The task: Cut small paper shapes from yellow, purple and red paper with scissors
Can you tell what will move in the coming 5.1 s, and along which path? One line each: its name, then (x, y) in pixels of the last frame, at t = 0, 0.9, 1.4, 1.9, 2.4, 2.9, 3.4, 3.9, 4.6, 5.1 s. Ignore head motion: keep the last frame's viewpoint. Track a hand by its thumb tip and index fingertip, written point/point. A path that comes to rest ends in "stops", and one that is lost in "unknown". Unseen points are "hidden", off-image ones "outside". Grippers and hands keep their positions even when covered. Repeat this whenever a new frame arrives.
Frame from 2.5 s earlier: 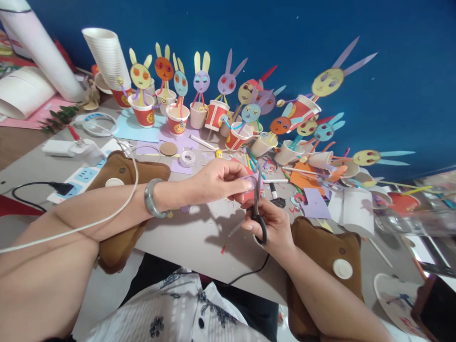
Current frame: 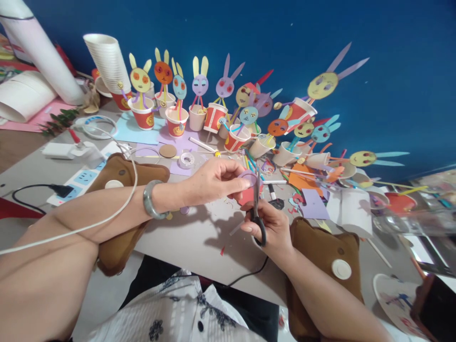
left hand: (254, 184)/(241, 189) (255, 189)/(243, 196) (254, 189)/(244, 194) (252, 189)/(245, 193) (253, 187)/(243, 191) (254, 193)/(244, 196) (253, 192)/(246, 195) (252, 191)/(243, 194) (253, 187)/(244, 192) (251, 192)/(242, 195)

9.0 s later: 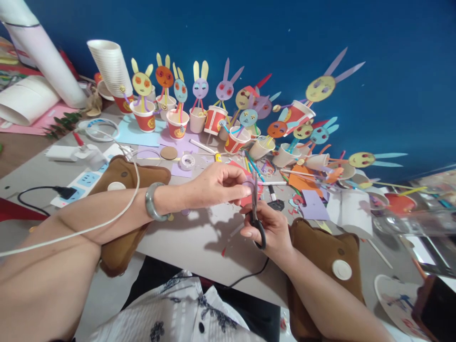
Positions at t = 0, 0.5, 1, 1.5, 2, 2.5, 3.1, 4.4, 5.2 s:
left hand: (250, 192)/(242, 197) (251, 190)/(240, 194) (250, 163)/(245, 189) (252, 193)/(241, 198) (255, 193)/(244, 199) (256, 194)/(244, 200) (256, 192)/(244, 200) (257, 193)/(245, 201) (257, 198)/(247, 202)

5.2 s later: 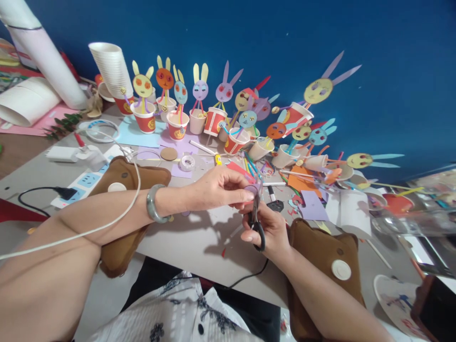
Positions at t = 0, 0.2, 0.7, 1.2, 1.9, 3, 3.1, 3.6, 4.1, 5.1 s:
left hand: (257, 199)/(247, 203) (257, 200)/(248, 202) (256, 199)/(246, 204) (256, 199)/(245, 204) (257, 199)/(247, 204) (255, 198)/(245, 205) (255, 197)/(245, 204) (255, 196)/(244, 203) (252, 191)/(242, 200) (248, 193)/(237, 198)

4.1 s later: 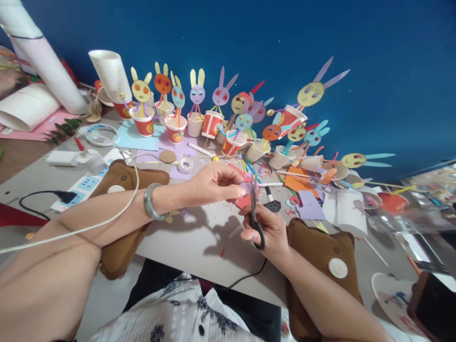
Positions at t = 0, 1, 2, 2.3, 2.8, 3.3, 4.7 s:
black-handled scissors: (254, 213) (250, 211) (250, 208) (250, 208) (249, 205) (249, 203) (243, 207)
small purple paper circle: (246, 188) (243, 189) (240, 185) (240, 184) (239, 180) (238, 177) hidden
left hand: (248, 191)/(238, 200) (244, 193)/(234, 198) (241, 188)/(230, 192) (241, 187)/(231, 191) (236, 183)/(230, 185) (236, 180)/(227, 185) (186, 203)/(189, 204)
right hand: (241, 236)/(243, 219) (235, 231)/(239, 216) (239, 228)/(240, 215) (238, 227)/(240, 216) (235, 222)/(238, 215) (235, 218)/(238, 213) (242, 205)/(249, 209)

